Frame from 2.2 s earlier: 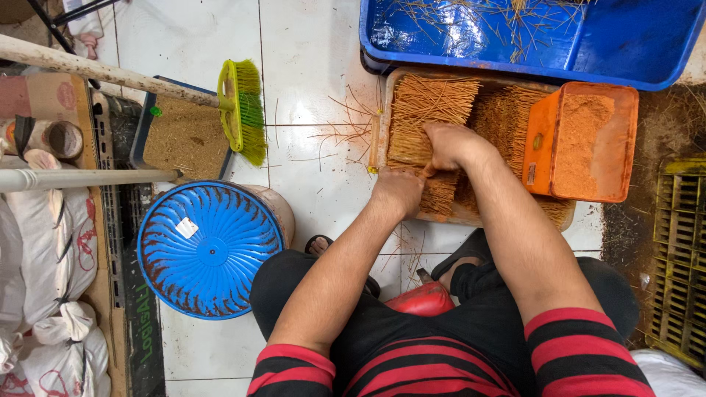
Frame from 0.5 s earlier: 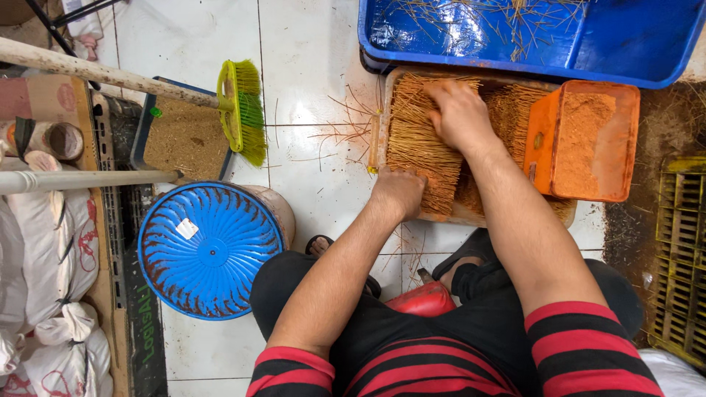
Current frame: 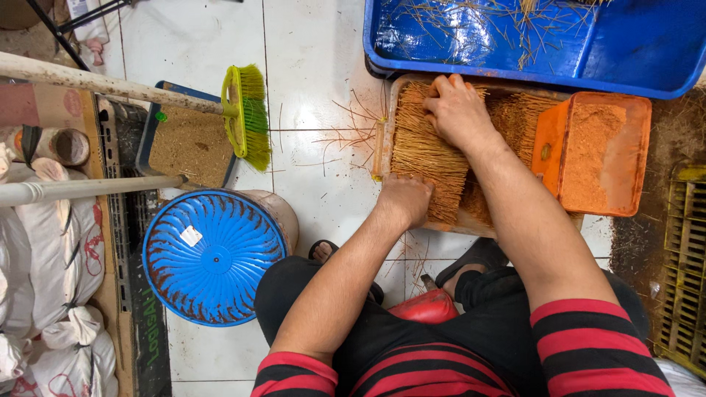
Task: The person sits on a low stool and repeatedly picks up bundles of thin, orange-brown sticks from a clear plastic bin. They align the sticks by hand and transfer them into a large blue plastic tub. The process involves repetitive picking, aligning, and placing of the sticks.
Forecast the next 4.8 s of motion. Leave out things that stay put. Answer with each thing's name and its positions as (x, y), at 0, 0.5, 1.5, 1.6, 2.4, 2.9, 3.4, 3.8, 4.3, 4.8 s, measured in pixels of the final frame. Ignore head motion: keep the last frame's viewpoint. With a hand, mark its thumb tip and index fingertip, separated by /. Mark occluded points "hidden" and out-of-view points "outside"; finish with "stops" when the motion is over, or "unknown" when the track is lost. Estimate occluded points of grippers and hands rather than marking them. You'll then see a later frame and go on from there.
bunch of thin orange-brown sticks: (427, 143) (431, 147) (428, 151) (429, 151) (428, 150) (436, 144) (430, 144) (431, 143) (427, 163) (426, 163)
left hand: (416, 210)/(422, 190) (422, 183)/(412, 171) (406, 117)/(393, 94) (406, 116)/(395, 92) (400, 140)/(384, 113) (412, 230)/(407, 226) (424, 236)/(422, 225) (414, 240)/(423, 224) stops
right hand: (425, 122)/(424, 107) (435, 128)/(436, 109) (479, 95)/(479, 94) (483, 99)/(482, 99) (464, 135)/(485, 127) (417, 210)/(421, 170) (416, 205)/(419, 166) (417, 210)/(423, 171) (421, 213)/(421, 168) (428, 209)/(423, 170)

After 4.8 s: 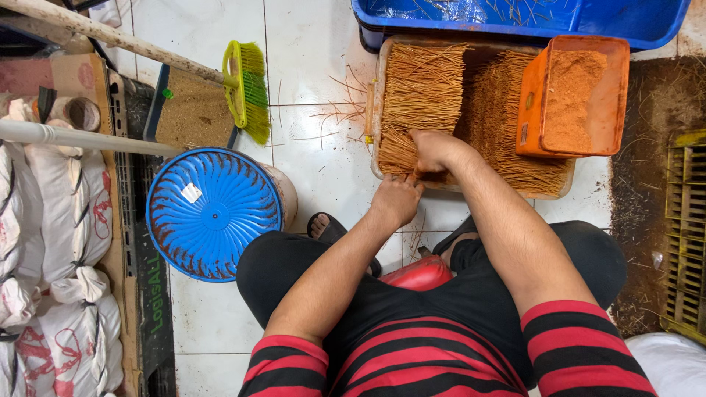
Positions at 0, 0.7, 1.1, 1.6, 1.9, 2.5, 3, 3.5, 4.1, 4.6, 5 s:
bunch of thin orange-brown sticks: (417, 127) (417, 126) (418, 124) (418, 123) (419, 119) (420, 116) (421, 113) (421, 113) (418, 114) (424, 112) (417, 113)
left hand: (409, 201)/(416, 188) (409, 201)/(417, 187) (413, 194)/(426, 173) (414, 200)/(423, 186) (415, 203)/(422, 188) (414, 201)/(420, 188) (413, 199)/(419, 189) (417, 202)/(422, 190) (423, 206)/(431, 191) (389, 146)/(379, 146) (374, 148)/(364, 145)
right hand: (420, 171)/(415, 136) (418, 182)/(414, 135) (421, 169)/(414, 134) (414, 163)/(412, 132) (422, 161)/(412, 126) (424, 133)/(430, 127) (412, 160)/(417, 143) (416, 152)/(419, 143) (416, 137)/(433, 123) (433, 143)/(427, 139) (414, 174)/(413, 168)

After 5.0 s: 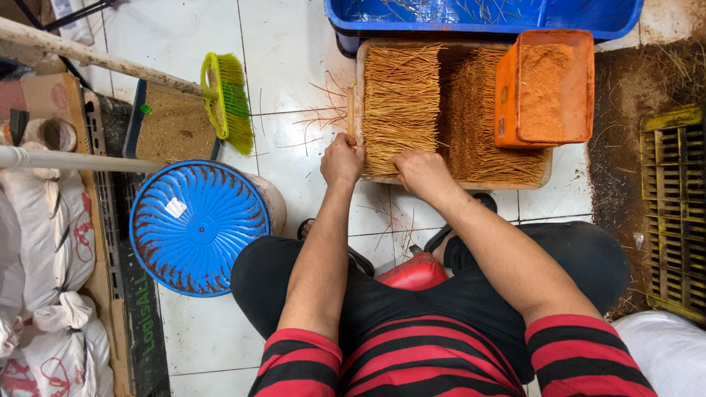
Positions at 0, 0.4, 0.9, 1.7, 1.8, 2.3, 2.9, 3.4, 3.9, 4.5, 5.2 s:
left hand: (361, 148)/(352, 146) (347, 136)/(346, 131) (402, 132)/(392, 115) (370, 139)/(359, 121) (370, 139)/(359, 121) (348, 138)/(342, 125) (367, 124)/(356, 106) (369, 112)/(359, 99) (369, 83)/(362, 71) (357, 71)/(357, 61) (355, 71)/(354, 62)
right hand: (403, 171)/(402, 165) (405, 174)/(402, 169) (451, 126)/(450, 125) (449, 116)/(443, 127) (452, 116)/(445, 121) (396, 165)/(401, 157) (392, 164)/(392, 155) (396, 123)/(398, 112) (397, 86)/(395, 57) (386, 119)/(403, 86) (398, 121)/(399, 74)

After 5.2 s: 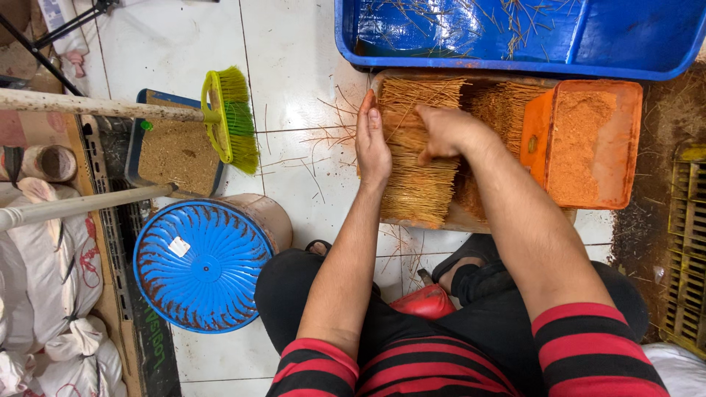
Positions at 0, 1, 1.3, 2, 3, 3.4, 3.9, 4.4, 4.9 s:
left hand: (372, 112)/(369, 92) (373, 110)/(373, 94) (374, 112)/(370, 94) (381, 119)/(370, 101) (388, 103)/(377, 78) (387, 106)/(380, 81) (388, 105)/(377, 83) (394, 109)/(378, 84) (379, 126)/(370, 102)
right hand: (417, 165)/(420, 105) (433, 120)/(428, 100) (429, 106)/(428, 94) (432, 107)/(427, 100) (422, 140)/(426, 129) (418, 114)/(434, 91) (427, 103)/(429, 90) (491, 75)/(479, 80) (477, 107)/(466, 108)

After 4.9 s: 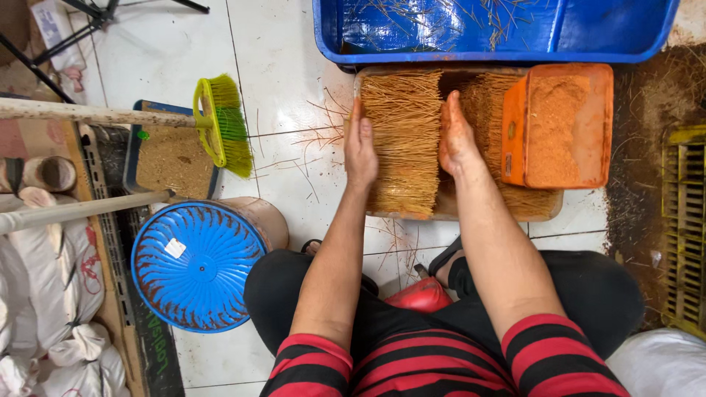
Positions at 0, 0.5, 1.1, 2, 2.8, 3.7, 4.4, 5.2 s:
bunch of thin orange-brown sticks: (403, 141) (402, 152) (409, 146) (402, 144) (405, 144) (407, 146) (412, 164) (412, 164)
left hand: (363, 121)/(355, 99) (370, 162)/(356, 134) (374, 176)/(359, 152) (368, 128)/(360, 107) (378, 116)/(364, 96) (377, 119)/(364, 93) (397, 161)/(375, 116) (416, 177)/(394, 123)
right hand: (457, 97)/(450, 101) (452, 138)/(444, 136) (374, 171)/(374, 139) (401, 123)/(403, 117) (401, 95)/(397, 82) (463, 88)/(454, 90) (520, 134)/(527, 108) (446, 172)/(435, 165)

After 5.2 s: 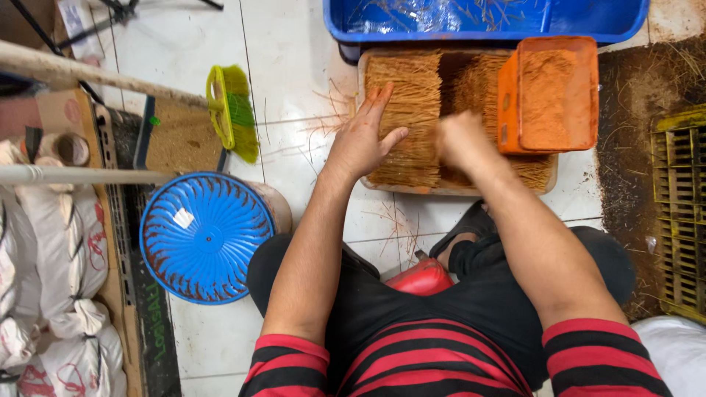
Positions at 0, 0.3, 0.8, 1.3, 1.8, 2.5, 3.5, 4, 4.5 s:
left hand: (407, 132)/(387, 84) (403, 137)/(382, 90) (427, 218)/(422, 195) (405, 186)/(397, 167) (411, 198)/(409, 191) (403, 180)/(398, 181) (381, 128)/(369, 98) (380, 128)/(363, 97) (380, 130)/(363, 101)
right hand: (436, 138)/(426, 134) (445, 116)/(439, 112) (533, 99)/(544, 69) (544, 103)/(546, 86) (399, 142)/(397, 140) (425, 150)/(423, 144) (533, 130)/(532, 109) (513, 87)/(517, 82) (406, 76)/(404, 75)

